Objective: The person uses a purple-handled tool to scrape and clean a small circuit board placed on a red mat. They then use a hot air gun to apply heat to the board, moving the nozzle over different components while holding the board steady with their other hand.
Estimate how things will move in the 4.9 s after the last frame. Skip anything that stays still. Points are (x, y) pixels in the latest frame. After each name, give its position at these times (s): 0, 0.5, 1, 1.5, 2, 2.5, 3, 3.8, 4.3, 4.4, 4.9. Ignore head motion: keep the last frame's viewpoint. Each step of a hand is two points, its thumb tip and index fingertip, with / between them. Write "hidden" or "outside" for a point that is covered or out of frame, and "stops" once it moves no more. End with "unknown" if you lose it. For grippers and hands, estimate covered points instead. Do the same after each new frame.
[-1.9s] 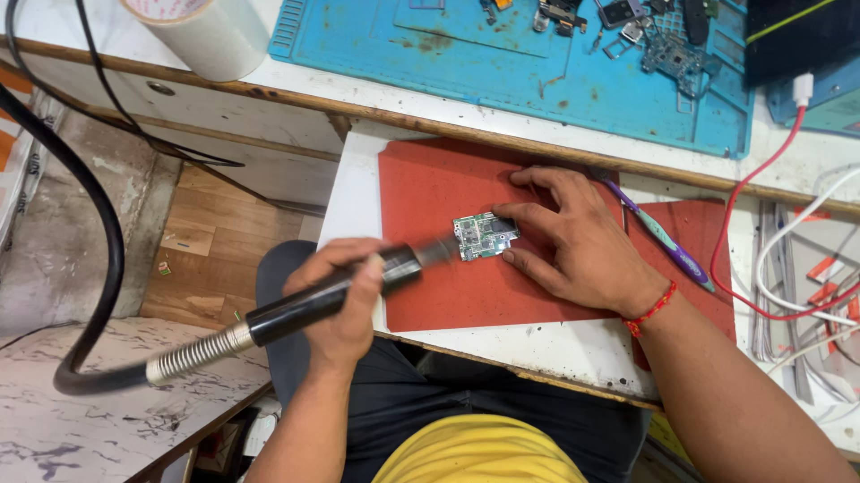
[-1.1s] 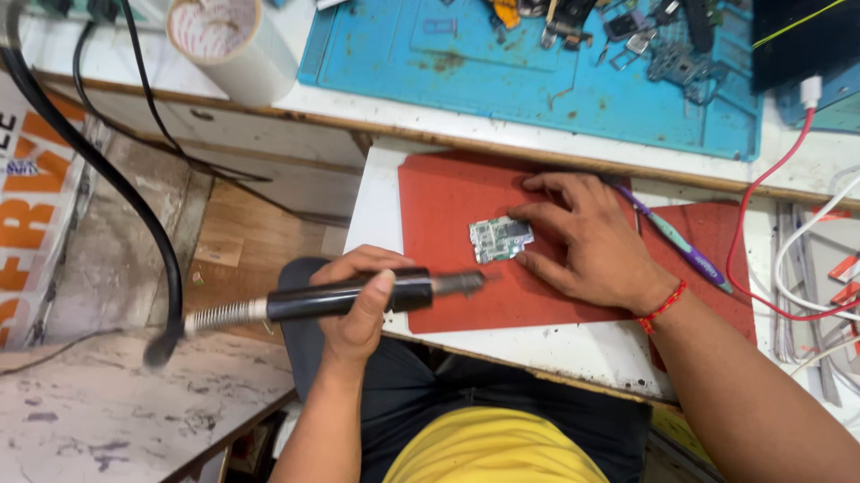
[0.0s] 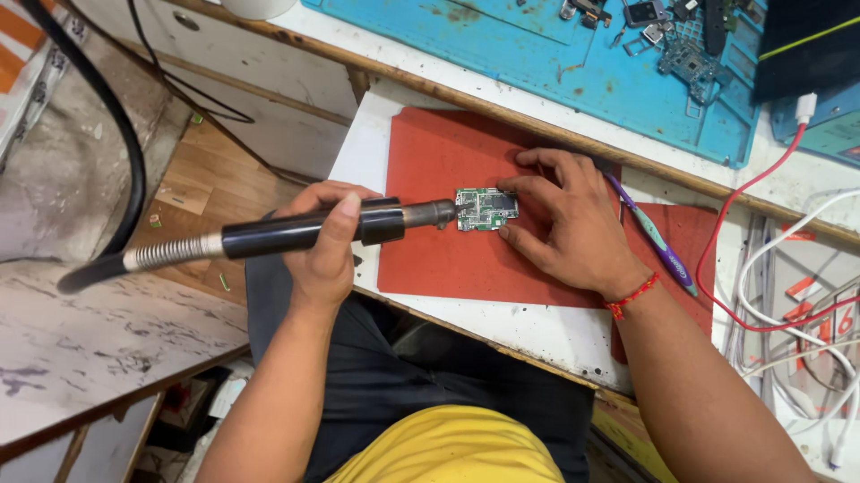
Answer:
black hot air gun with metal nozzle: (314, 229) (323, 244) (337, 239) (325, 226) (322, 233) (329, 239) (342, 238) (341, 224) (349, 228) stops
left hand: (351, 203)/(363, 200) (356, 218)/(371, 216) (375, 208)/(383, 207) (367, 201)/(378, 197) (360, 213)/(369, 209) (363, 213)/(372, 211) (384, 208)/(386, 202) (392, 205)/(394, 201) (399, 213)/(401, 206) (392, 210)/(393, 201) (398, 209)/(396, 198)
right hand: (508, 234)/(504, 186) (508, 234)/(502, 188) (513, 229)/(510, 177) (524, 223)/(521, 171) (508, 231)/(505, 183) (512, 227)/(506, 183) (511, 217)/(506, 183) stops

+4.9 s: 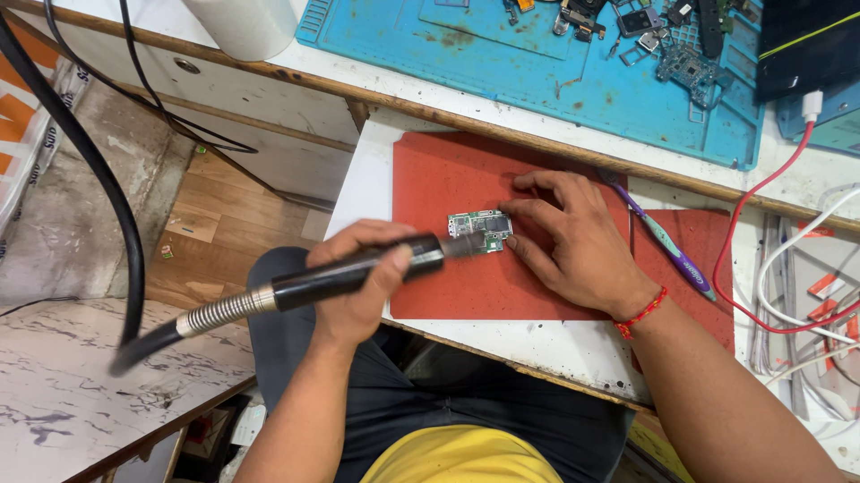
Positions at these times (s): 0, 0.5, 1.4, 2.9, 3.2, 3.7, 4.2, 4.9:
black hot air gun with metal nozzle: (357, 272) (357, 280) (347, 263) (333, 264) (346, 271) (351, 272) (351, 276) (337, 265)
left hand: (401, 248)/(398, 235) (402, 253)/(404, 243) (399, 240)/(396, 225) (382, 235)/(380, 224) (391, 244)/(390, 229) (396, 246)/(393, 233) (392, 248)/(392, 236) (383, 237)/(384, 227)

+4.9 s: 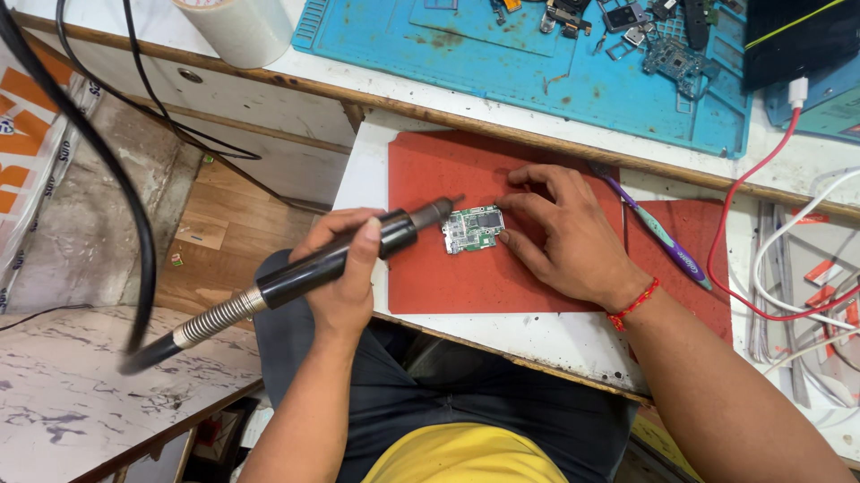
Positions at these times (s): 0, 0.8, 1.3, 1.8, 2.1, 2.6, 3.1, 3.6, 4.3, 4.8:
black hot air gun with metal nozzle: (337, 262) (351, 273) (349, 270) (356, 273) (351, 277) (342, 267) (354, 274) (354, 270) (366, 281) (362, 275)
left hand: (381, 234)/(382, 225) (384, 240)/(385, 231) (391, 244)/(395, 237) (391, 243)/(392, 235) (390, 247)/(393, 238) (382, 239)/(388, 237) (396, 247)/(396, 237) (398, 247)/(394, 230) (408, 247)/(404, 234) (407, 246)/(403, 231)

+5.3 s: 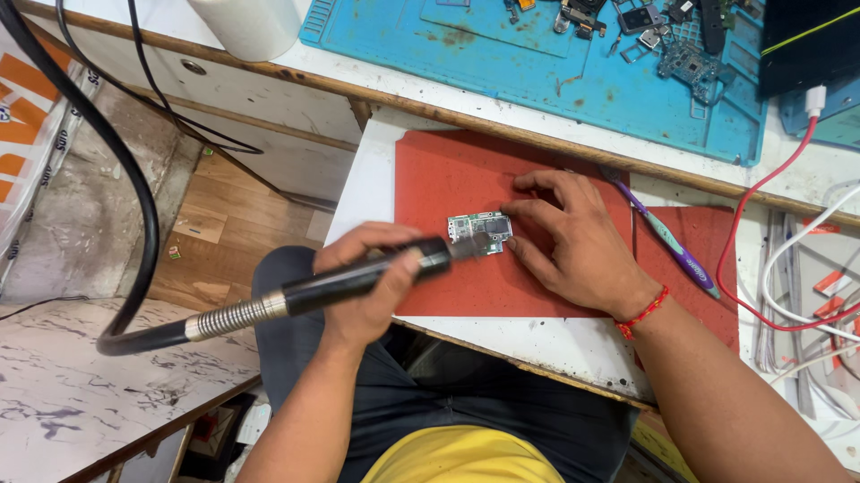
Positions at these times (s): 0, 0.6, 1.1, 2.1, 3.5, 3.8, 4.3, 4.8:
black hot air gun with metal nozzle: (365, 276) (357, 265) (351, 265) (361, 270) (356, 268) (346, 260) (331, 261) (337, 262)
left hand: (416, 256)/(408, 238) (405, 243)/(401, 230) (400, 242)/(396, 228) (407, 246)/(401, 231) (406, 246)/(403, 233) (396, 239)/(393, 226) (378, 233)/(380, 224) (388, 236)/(388, 230)

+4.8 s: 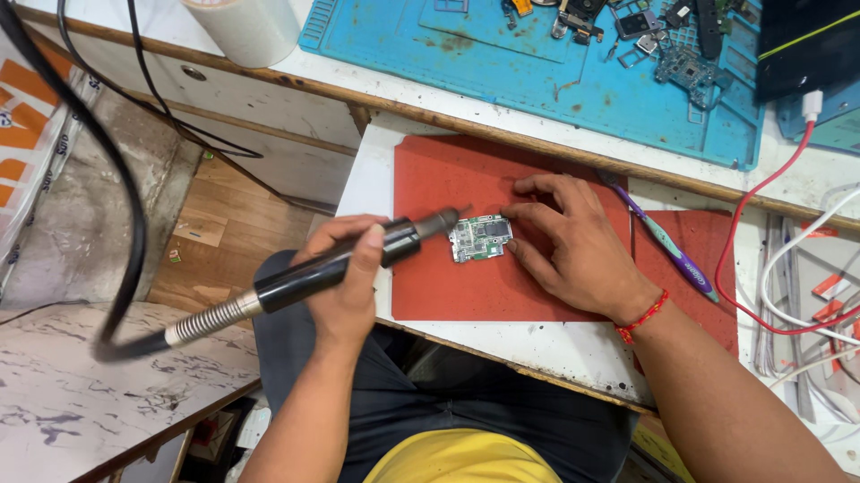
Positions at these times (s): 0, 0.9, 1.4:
black hot air gun with metal nozzle: (337, 268) (360, 282) (367, 284)
left hand: (388, 243)/(388, 236) (398, 252)/(397, 241) (417, 261)/(408, 247)
right hand: (514, 246)/(508, 214) (513, 245)/(507, 211) (497, 273)/(495, 203)

